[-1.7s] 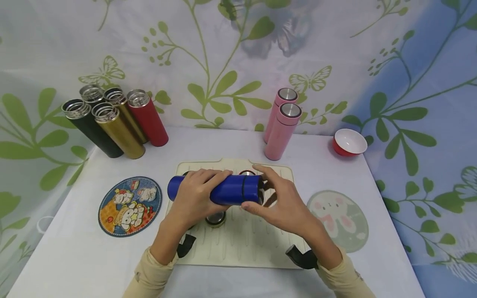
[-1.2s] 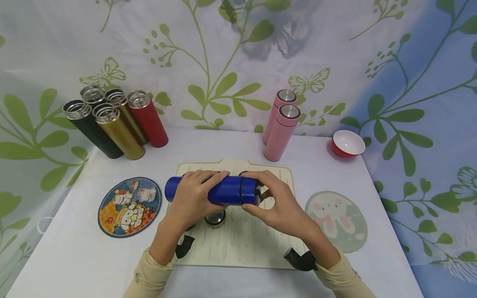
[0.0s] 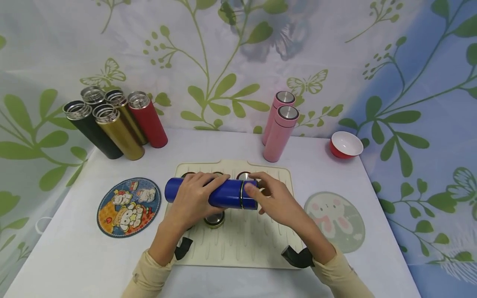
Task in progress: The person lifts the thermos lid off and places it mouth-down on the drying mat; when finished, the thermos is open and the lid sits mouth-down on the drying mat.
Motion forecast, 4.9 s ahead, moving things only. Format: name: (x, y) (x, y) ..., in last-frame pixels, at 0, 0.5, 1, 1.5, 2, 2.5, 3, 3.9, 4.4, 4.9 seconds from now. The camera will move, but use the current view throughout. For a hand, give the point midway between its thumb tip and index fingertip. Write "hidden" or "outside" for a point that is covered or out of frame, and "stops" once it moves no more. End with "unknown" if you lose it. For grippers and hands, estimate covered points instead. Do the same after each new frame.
blue thermos body: (204, 192) (203, 191) (194, 186) (190, 179) (183, 176) (162, 152) (142, 137) stops
blue thermos lid: (250, 195) (250, 193) (252, 198) (244, 210) stops
left hand: (231, 194) (227, 192) (211, 184) (200, 180) (192, 178) (169, 155) (144, 131) (140, 126) (138, 134) (152, 140)
right hand: (247, 184) (244, 196) (248, 199) (241, 211) (239, 215) (259, 212) (273, 223) (273, 225) (273, 230) (279, 228)

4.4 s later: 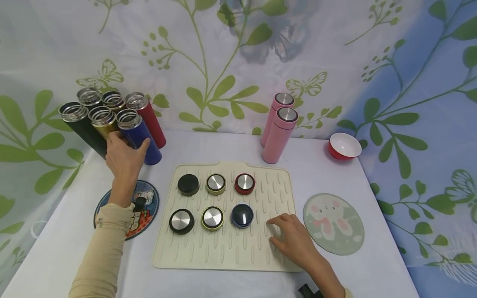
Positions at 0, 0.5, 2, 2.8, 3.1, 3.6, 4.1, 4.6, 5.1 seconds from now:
pink thermos body: (277, 142) (277, 142) (278, 143) (277, 147) (269, 149) (258, 160) (248, 170) (232, 175) (229, 180)
pink thermos lid: (286, 118) (286, 118) (286, 118) (283, 126) (271, 128) (264, 127) (257, 149) (274, 176) (275, 186)
left hand: (135, 135) (150, 142) (280, 129) (283, 139) (274, 139) (266, 144) (256, 162) (258, 178) (256, 184)
right hand: (273, 233) (279, 231) (280, 230) (280, 231) (280, 230) (280, 229) (281, 220) (279, 181) (270, 186)

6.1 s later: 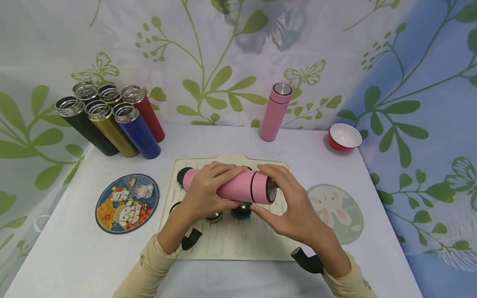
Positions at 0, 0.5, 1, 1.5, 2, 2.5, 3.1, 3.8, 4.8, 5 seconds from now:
pink thermos body: (219, 183) (218, 183) (218, 185) (218, 184) (218, 186) (217, 185) (215, 186) (202, 181) (196, 177) (193, 176)
pink thermos lid: (263, 188) (267, 192) (264, 191) (265, 191) (262, 190) (265, 193) (265, 194) (279, 183) (266, 178) (266, 178)
left hand: (248, 188) (248, 188) (247, 189) (248, 190) (247, 189) (247, 191) (243, 189) (222, 180) (207, 177) (204, 177)
right hand: (258, 189) (259, 189) (258, 188) (259, 189) (258, 196) (259, 185) (257, 194) (277, 183) (267, 178) (266, 177)

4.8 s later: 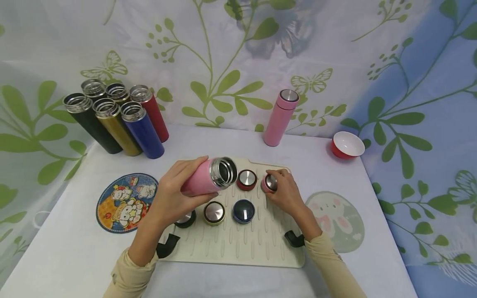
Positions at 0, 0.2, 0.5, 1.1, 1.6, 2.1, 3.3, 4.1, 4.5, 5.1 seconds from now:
pink thermos body: (203, 178) (201, 177) (198, 172) (185, 148) (178, 122) (175, 115) (172, 119) stops
left hand: (214, 179) (210, 178) (205, 172) (189, 140) (178, 114) (174, 107) (167, 111) (230, 130) (254, 127) (278, 116)
right hand: (270, 182) (269, 181) (273, 182) (282, 224) (278, 236) stops

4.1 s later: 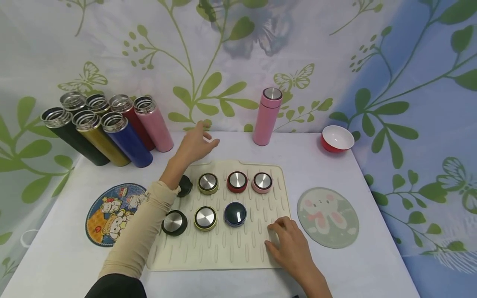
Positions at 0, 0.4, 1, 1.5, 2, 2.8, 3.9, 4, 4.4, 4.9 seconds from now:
pink thermos body: (265, 124) (265, 124) (265, 124) (266, 125) (262, 128) (236, 130) (210, 185) (209, 188) (210, 201) (205, 206)
pink thermos lid: (271, 97) (271, 97) (271, 97) (272, 97) (265, 103) (223, 87) (253, 179) (255, 187) (259, 208) (255, 213)
left hand: (216, 132) (240, 128) (263, 115) (271, 113) (267, 116) (234, 107) (239, 183) (240, 189) (241, 204) (238, 210)
right hand: (270, 237) (271, 237) (270, 238) (272, 238) (272, 238) (272, 238) (271, 212) (270, 208) (259, 204) (253, 209)

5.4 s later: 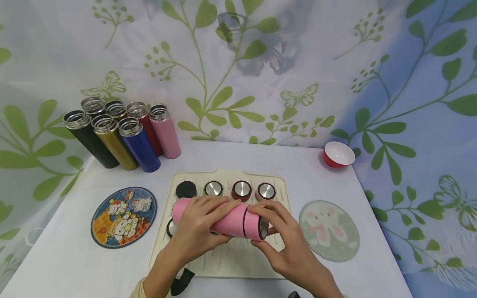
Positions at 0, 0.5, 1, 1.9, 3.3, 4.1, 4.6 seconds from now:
pink thermos body: (210, 216) (209, 215) (209, 216) (212, 216) (202, 212) (187, 200) (177, 196)
pink thermos lid: (256, 223) (258, 224) (256, 223) (259, 223) (272, 222) (265, 222) (265, 223)
left hand: (239, 221) (242, 220) (240, 220) (242, 220) (219, 214) (195, 201) (185, 194)
right hand: (254, 227) (253, 220) (251, 223) (254, 222) (271, 224) (265, 222) (265, 223)

